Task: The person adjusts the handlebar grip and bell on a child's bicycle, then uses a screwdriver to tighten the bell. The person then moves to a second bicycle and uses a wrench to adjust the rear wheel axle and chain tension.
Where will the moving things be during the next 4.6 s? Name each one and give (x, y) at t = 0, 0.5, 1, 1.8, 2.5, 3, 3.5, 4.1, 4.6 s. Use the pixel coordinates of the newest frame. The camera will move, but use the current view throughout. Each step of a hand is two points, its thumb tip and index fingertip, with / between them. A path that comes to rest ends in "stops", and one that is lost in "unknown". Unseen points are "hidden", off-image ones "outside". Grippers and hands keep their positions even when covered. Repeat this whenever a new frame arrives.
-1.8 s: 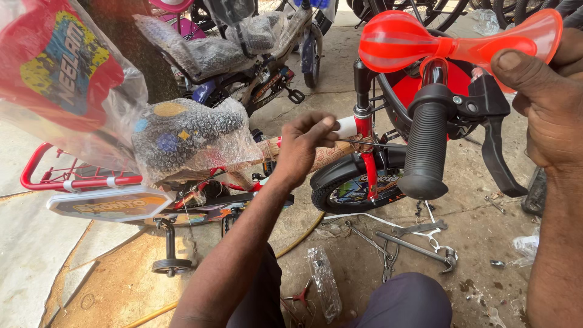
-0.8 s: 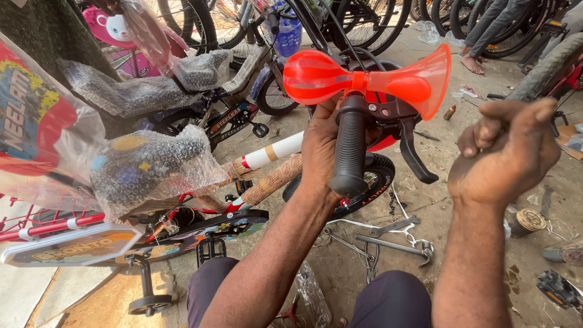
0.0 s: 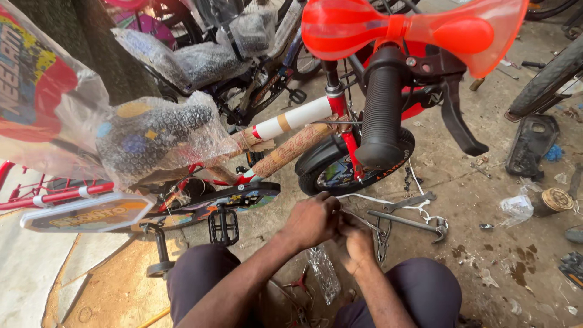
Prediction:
red plastic bulb horn: (401, 27) (401, 27) (401, 27) (401, 27) (401, 27) (401, 27) (401, 27) (394, 35) (424, 47)
left hand: (339, 217)/(335, 211) (336, 215)/(333, 202) (326, 195)/(324, 190) (324, 200)/(317, 194) (333, 179)/(332, 174) (154, 35)/(152, 35) (312, 81)/(316, 78) (336, 74)/(342, 77) (377, 86)/(381, 81)
right hand: (340, 225)/(335, 215) (342, 201)/(335, 193) (335, 187)/(330, 187) (331, 193)/(325, 184) (347, 190)/(342, 182) (345, 203)/(340, 188) (333, 197)/(328, 188) (336, 209)/(331, 207) (415, 146)/(413, 142)

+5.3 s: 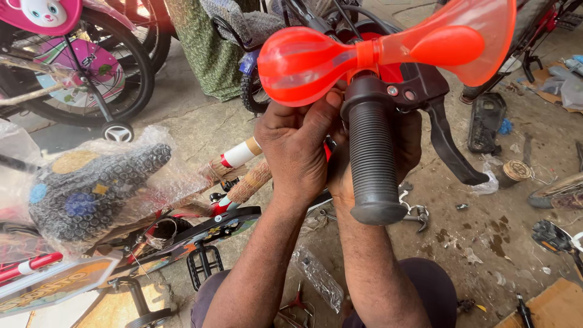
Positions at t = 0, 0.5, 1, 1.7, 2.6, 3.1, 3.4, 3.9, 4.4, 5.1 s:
red plastic bulb horn: (372, 55) (380, 60) (395, 69) (356, 88) (383, 48) (379, 44) (380, 50) (389, 59) (339, 78) hidden
left hand: (330, 95)/(327, 84) (328, 93)/(328, 87) (320, 89)/(328, 87) (316, 87)/(326, 86) (322, 85)/(326, 90) (349, 111)/(329, 74) (349, 104)/(325, 73) (359, 98)/(338, 72) (371, 99)/(357, 77) (374, 98)/(355, 77)
right hand: (372, 107)/(380, 86) (353, 110)/(372, 94) (356, 106)/(364, 100) (339, 114)/(366, 99) (342, 111)/(365, 90) (351, 103)/(363, 86) (353, 104)/(364, 74) (383, 105)/(376, 84) (387, 104)/(383, 87) (393, 103)/(388, 93)

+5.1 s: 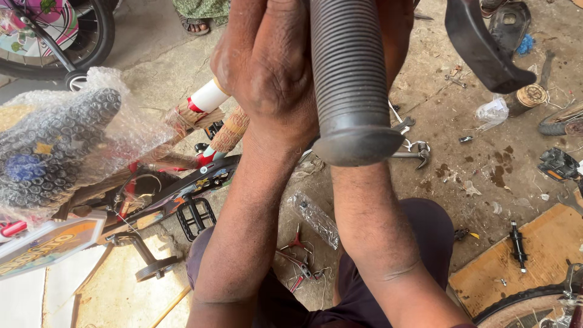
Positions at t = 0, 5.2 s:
right hand: (385, 5)/outside (454, 248)/(454, 243)

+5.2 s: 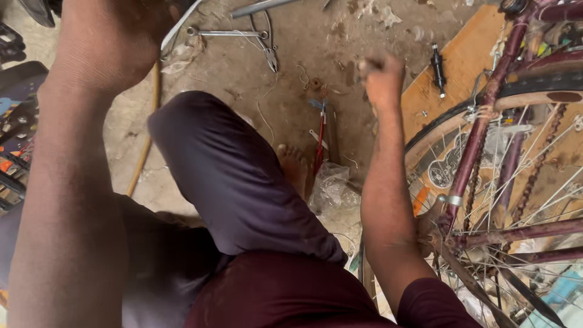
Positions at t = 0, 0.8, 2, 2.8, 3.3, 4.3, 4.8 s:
red and white child's bicycle: (18, 128) (18, 128) (18, 128) (18, 128) (18, 128) outside outside
red screwdriver: (321, 146) (315, 97) hidden hidden hidden outside outside
right hand: (358, 68)/(356, 63) (319, 82)/(322, 76) unknown

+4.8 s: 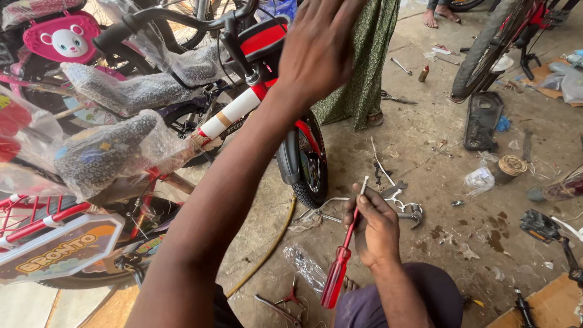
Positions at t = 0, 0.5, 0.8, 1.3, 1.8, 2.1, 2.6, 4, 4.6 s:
red plastic bulb horn: (280, 37) outside outside (280, 64) (262, 84) (289, 67) (325, 52) (322, 60) (322, 58)
red and white child's bicycle: (219, 132) (242, 127) (257, 123) (244, 154) (207, 170) (229, 153) (261, 146) (265, 158) (265, 154)
red screwdriver: (345, 246) (314, 264) (328, 273) (310, 279) (262, 186) (266, 150) (293, 133) (282, 127) (279, 130)
right hand: (360, 201)/(354, 190) (318, 233)/(313, 230) (315, 256)/(310, 260) (298, 288)/(304, 280) (239, 206)/(270, 196) (236, 162)/(273, 158) (263, 142)/(295, 138) (274, 135)/(280, 142) (274, 142)/(274, 139)

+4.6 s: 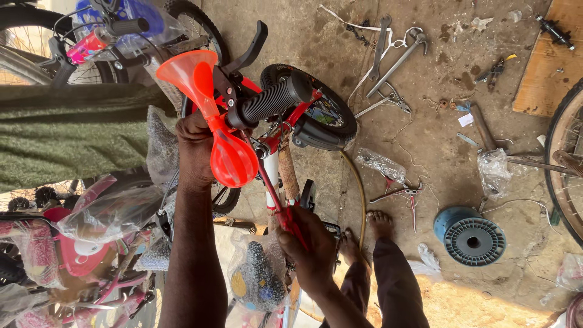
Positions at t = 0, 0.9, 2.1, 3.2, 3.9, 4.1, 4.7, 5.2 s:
red plastic bulb horn: (216, 123) (210, 126) (201, 121) (205, 122) (208, 127) stops
red and white child's bicycle: (278, 190) (274, 199) (254, 210) (262, 203) (266, 199) stops
red screwdriver: (279, 206) (272, 211) (263, 194) (266, 213) (263, 213) (261, 210) (262, 214) (263, 215)
left hand: (245, 134)/(238, 125) (220, 135)/(230, 119) (197, 98)/(216, 100) (203, 107)/(222, 116) (209, 111)/(223, 117) (208, 111)/(223, 117) (203, 114)/(219, 118) (205, 117)/(221, 122)
right hand: (292, 225)/(285, 213) (282, 236)/(286, 214) (271, 213)/(274, 194) (269, 234)/(258, 224) (261, 236)/(268, 217) (261, 237)/(265, 218) (265, 241)/(266, 220) (267, 240)/(266, 222)

